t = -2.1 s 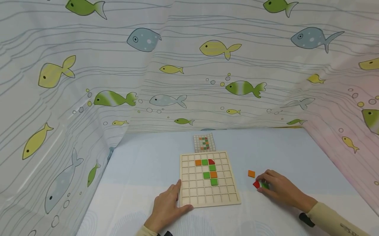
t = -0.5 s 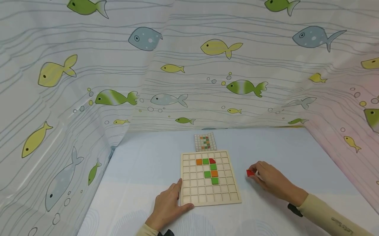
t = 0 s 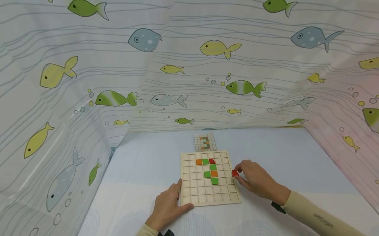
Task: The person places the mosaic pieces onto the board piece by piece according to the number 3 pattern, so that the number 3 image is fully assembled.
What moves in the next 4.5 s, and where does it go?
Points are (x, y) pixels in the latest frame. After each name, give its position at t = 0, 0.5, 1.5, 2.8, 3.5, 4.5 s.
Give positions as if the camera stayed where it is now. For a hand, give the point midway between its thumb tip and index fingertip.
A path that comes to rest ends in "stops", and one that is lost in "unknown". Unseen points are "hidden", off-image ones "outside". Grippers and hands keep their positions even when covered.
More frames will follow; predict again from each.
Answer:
red quarter-circle mosaic tile: (235, 174) (221, 180) (217, 184) (216, 187) stops
right hand: (233, 176) (219, 184) (216, 188) (212, 190) (213, 191) (258, 179)

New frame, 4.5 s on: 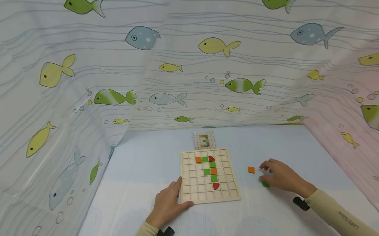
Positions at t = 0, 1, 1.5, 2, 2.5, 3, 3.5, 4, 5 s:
green square mosaic tile: (266, 184) (266, 184) (266, 184) (265, 181) (261, 178) (248, 173) (234, 171) (221, 178) (209, 187)
right hand: (257, 176) (266, 187) (266, 186) (267, 183) (262, 180) (250, 175) (235, 173) (221, 178) (209, 189)

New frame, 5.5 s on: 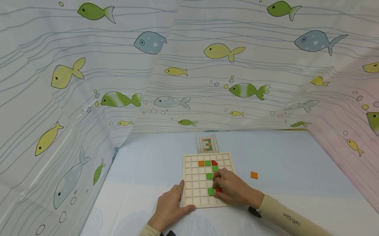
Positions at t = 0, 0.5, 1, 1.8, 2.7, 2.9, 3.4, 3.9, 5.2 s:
right hand: (211, 193) (210, 194) (209, 193) (216, 188) (254, 176) stops

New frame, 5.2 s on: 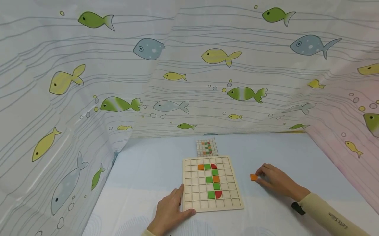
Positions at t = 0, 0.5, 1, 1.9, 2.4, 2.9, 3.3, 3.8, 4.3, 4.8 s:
orange square mosaic tile: (253, 177) (249, 175) (237, 176) (210, 189) (205, 196) stops
right hand: (254, 180) (249, 177) (237, 178) (211, 191) (204, 197) stops

